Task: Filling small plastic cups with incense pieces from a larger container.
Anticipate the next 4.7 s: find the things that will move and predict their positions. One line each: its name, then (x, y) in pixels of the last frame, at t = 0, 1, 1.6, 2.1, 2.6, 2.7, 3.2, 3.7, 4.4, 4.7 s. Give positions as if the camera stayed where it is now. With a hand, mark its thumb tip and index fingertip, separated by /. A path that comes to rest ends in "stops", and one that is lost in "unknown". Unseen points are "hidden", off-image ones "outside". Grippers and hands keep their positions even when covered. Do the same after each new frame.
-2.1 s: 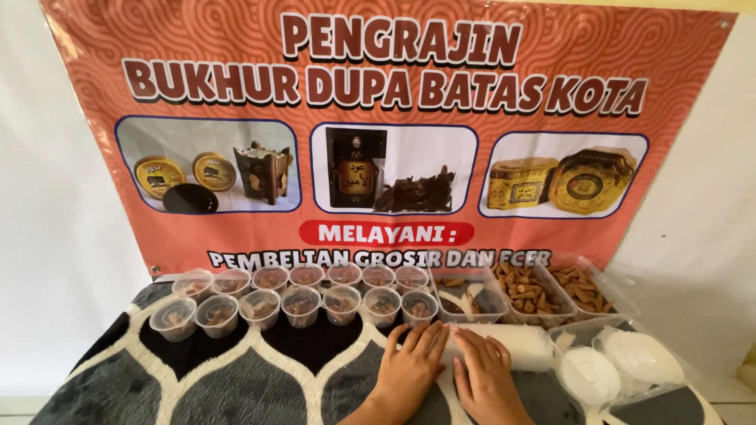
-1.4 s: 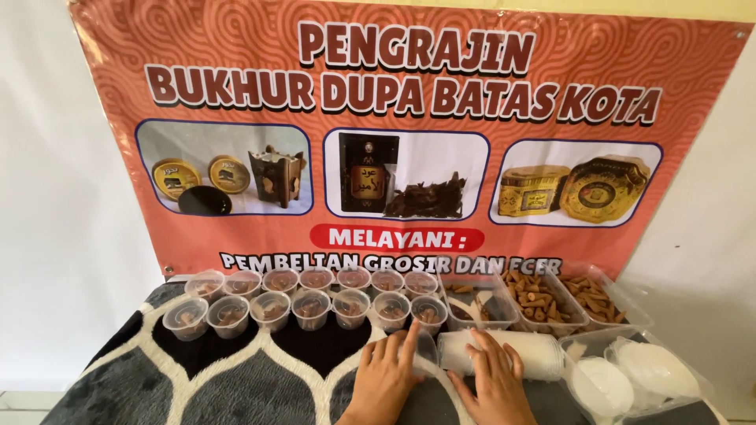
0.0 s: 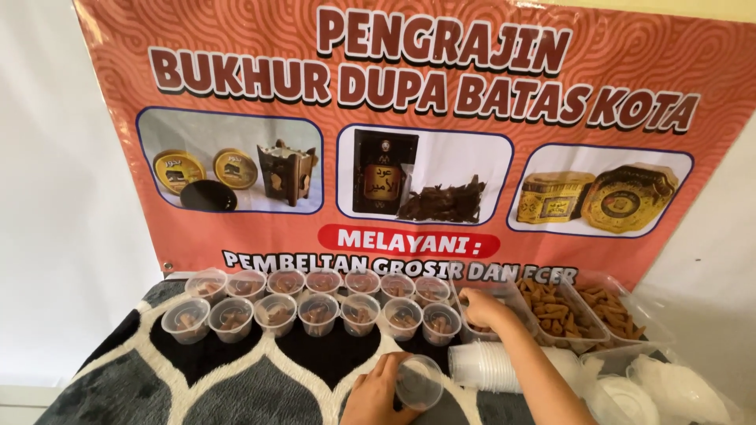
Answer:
brown incense cone: hidden hidden (473, 285) (416, 374) hidden hidden hidden (415, 386) stops
right hand: (474, 313)/(459, 300) (490, 314)/(474, 304) (465, 291)/(472, 293) (427, 385)/(415, 385) (419, 399)/(410, 394) (417, 399)/(407, 390) (420, 400)/(409, 396) (482, 290)/(474, 291) (482, 312)/(463, 300) (482, 314)/(475, 326)

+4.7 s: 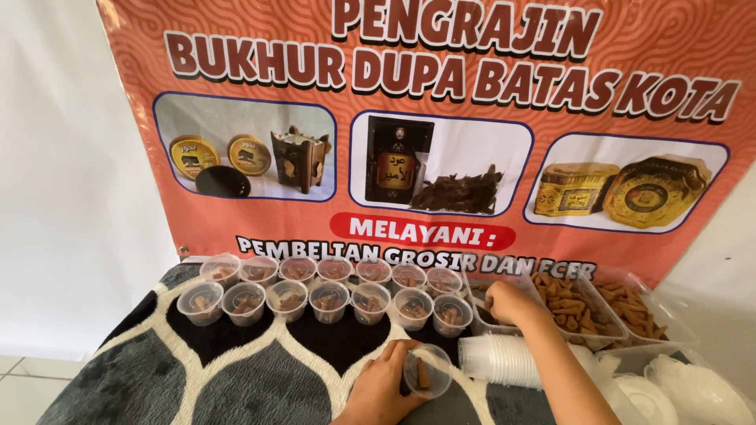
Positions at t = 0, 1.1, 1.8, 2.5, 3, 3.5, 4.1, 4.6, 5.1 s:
right hand: (495, 307)/(486, 319) (491, 313)/(487, 312) (433, 365)/(435, 370) (433, 369)/(430, 366) (428, 365)/(421, 362) (499, 323)/(498, 314) (508, 315)/(504, 319) (498, 311)/(486, 316) (497, 288)/(492, 292)

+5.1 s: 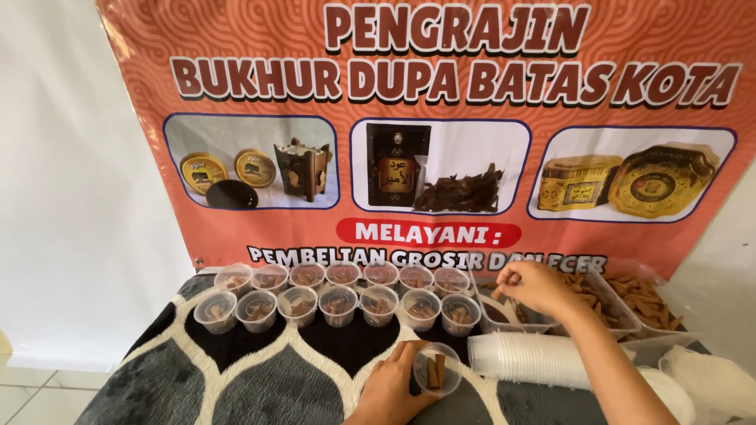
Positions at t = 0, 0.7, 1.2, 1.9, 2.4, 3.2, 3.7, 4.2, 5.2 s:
brown incense cone: (508, 281) (439, 352) (434, 361) (426, 374) (426, 374) (426, 374) (426, 374) (426, 374) hidden
brown incense cone: hidden hidden hidden hidden hidden (501, 284) (449, 350) (444, 365) hidden
right hand: (501, 286)/(497, 291) (431, 362)/(431, 367) (433, 363)/(432, 371) (494, 323)/(495, 320) (522, 315)/(501, 321) (500, 279)/(497, 275) (458, 354)/(463, 357) (458, 373)/(450, 369) (513, 296)/(502, 294)

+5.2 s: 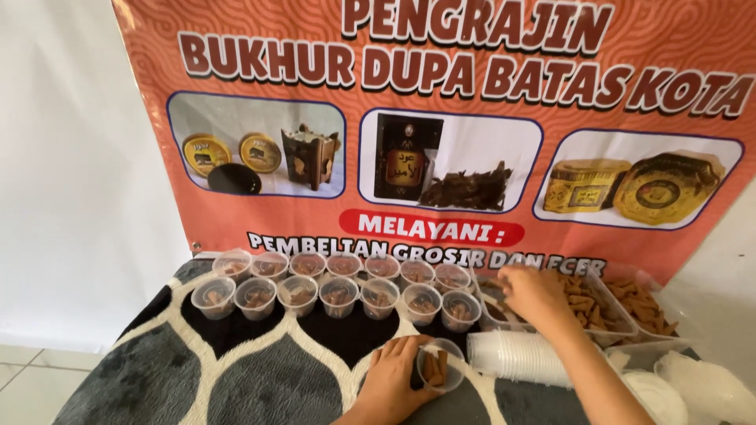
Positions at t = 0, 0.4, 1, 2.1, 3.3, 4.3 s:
small clear plastic cup: (439, 366) (440, 371) (442, 372) (438, 371) (449, 367) (449, 379)
clear round plastic lid: hidden hidden hidden (654, 395) (449, 362) (450, 375)
brown incense cone: (495, 283) (438, 369) (439, 374) (439, 374) hidden hidden
left hand: (443, 390)/(431, 340) (443, 384)/(439, 346) (440, 393)/(440, 346) (437, 397)/(434, 345) (455, 399)/(448, 352) (439, 366)/(440, 351)
right hand: (513, 294)/(502, 292) (448, 378)/(448, 379) (602, 355)/(589, 334) (677, 370)/(665, 372) (467, 395)/(465, 397) (466, 357)/(447, 350)

